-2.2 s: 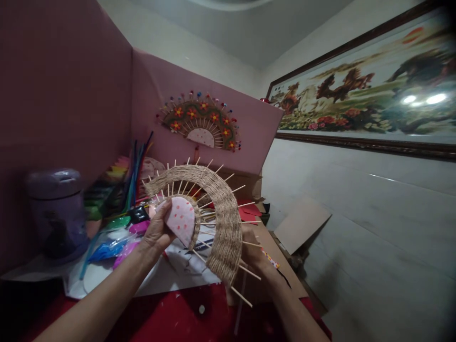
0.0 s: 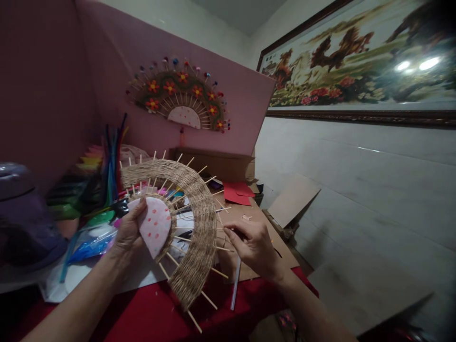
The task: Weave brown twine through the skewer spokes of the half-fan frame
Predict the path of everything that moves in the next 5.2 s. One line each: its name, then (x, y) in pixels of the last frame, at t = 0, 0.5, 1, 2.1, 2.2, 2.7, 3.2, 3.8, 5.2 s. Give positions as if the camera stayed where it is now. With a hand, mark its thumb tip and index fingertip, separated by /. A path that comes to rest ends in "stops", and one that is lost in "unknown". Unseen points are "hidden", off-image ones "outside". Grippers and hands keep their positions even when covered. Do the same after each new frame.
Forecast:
twine-woven half-fan frame with skewer spokes: (177, 217) (177, 220) (178, 221) (176, 208) (175, 209) (179, 210) (178, 204) (172, 196) (180, 203)
right hand: (228, 231)/(222, 231) (236, 236)/(227, 231) (225, 247)/(218, 236) (232, 268)/(222, 259) (235, 268)/(225, 259) (229, 263)/(222, 252) (227, 266)/(221, 257) (235, 287)/(226, 275) (244, 259)/(242, 257)

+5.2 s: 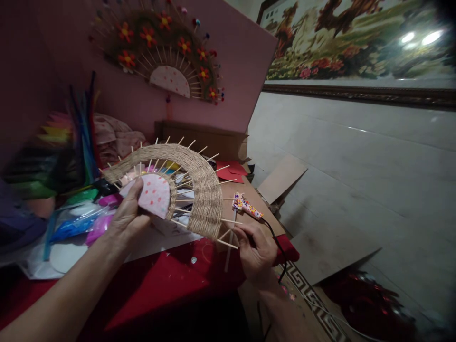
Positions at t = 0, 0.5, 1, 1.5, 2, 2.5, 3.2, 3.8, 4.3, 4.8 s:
twine-woven half-fan frame with skewer spokes: (170, 181) (173, 185) (173, 185) (175, 186) (178, 192) (182, 198) (181, 175) (179, 170) (177, 168) (180, 155)
right hand: (237, 230)/(235, 228) (239, 224)/(236, 223) (228, 221)/(226, 222) (238, 213)/(234, 213) (244, 207)/(243, 207) (238, 206)/(237, 208) (231, 208)/(231, 203) (237, 215)/(238, 211) unknown

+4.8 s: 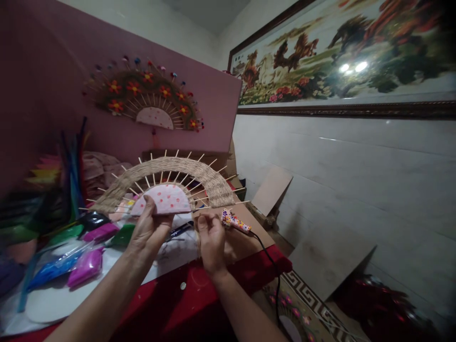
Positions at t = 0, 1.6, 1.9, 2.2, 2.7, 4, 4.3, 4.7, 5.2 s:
twine-woven half-fan frame with skewer spokes: (165, 182) (186, 222) (180, 231) (185, 234) (186, 229) (184, 233) (184, 234) (185, 232) (187, 231)

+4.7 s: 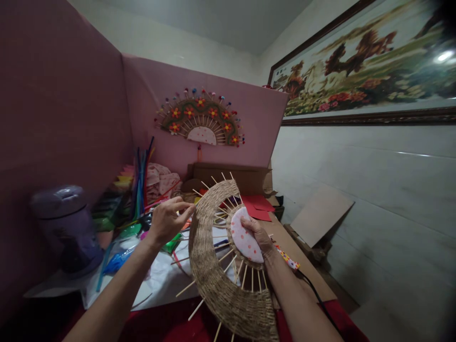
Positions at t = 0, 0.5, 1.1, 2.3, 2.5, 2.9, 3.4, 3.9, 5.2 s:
twine-woven half-fan frame with skewer spokes: (224, 251) (226, 250) (226, 246) (228, 242) (229, 241) (230, 241) (235, 237) (237, 232) (242, 220)
left hand: (194, 209)/(195, 209) (185, 196)/(195, 207) (182, 194)/(197, 209) (197, 211)/(196, 214) (197, 210)/(198, 214) (198, 206)/(202, 213) (192, 199)/(205, 211) (198, 204)/(200, 213) (202, 208)/(210, 216)
right hand: (240, 219)/(237, 218) (243, 218)/(240, 218) (244, 217)/(240, 217) (248, 212)/(244, 211) (248, 213)/(246, 211) (250, 213)/(247, 212) (252, 214)/(251, 211) (255, 212)/(252, 209) (262, 211)/(261, 209)

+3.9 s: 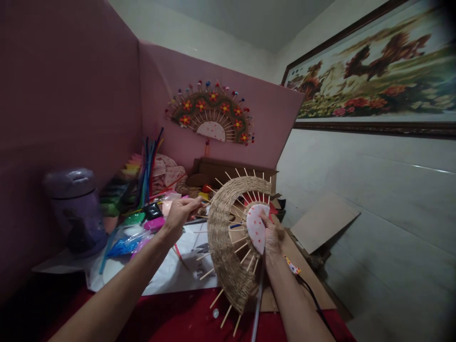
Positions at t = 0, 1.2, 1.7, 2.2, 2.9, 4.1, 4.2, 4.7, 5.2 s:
twine-woven half-fan frame with skewer spokes: (239, 230) (246, 219) (248, 216) (249, 214) (256, 209) (263, 208) stops
left hand: (204, 198)/(205, 208) (208, 203)/(215, 211) (212, 204)/(217, 213) (218, 215)/(217, 214) (220, 214)/(220, 225) (226, 227)/(230, 228) (227, 227)/(229, 230) (223, 217)/(227, 232) (216, 212)/(229, 228)
right hand: (259, 212)/(257, 208) (266, 211)/(265, 209) (269, 211)/(267, 209) (274, 211)/(270, 208) (280, 211)/(275, 209) (288, 213)/(283, 213) stops

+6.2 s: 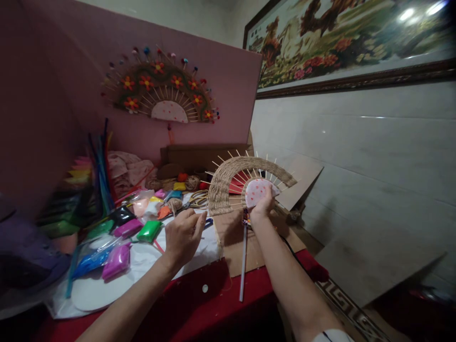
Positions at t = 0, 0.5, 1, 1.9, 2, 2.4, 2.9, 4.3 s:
twine-woven half-fan frame with skewer spokes: hidden (247, 182) (248, 182) (244, 184) (243, 185) (242, 182) (240, 181) (238, 185)
left hand: (205, 215)/(202, 225) (207, 219)/(203, 222) (208, 222)/(209, 225) (208, 213)/(208, 211) (209, 213)/(209, 211) (207, 212)/(207, 212) (206, 212)/(206, 212) (190, 209)/(192, 210)

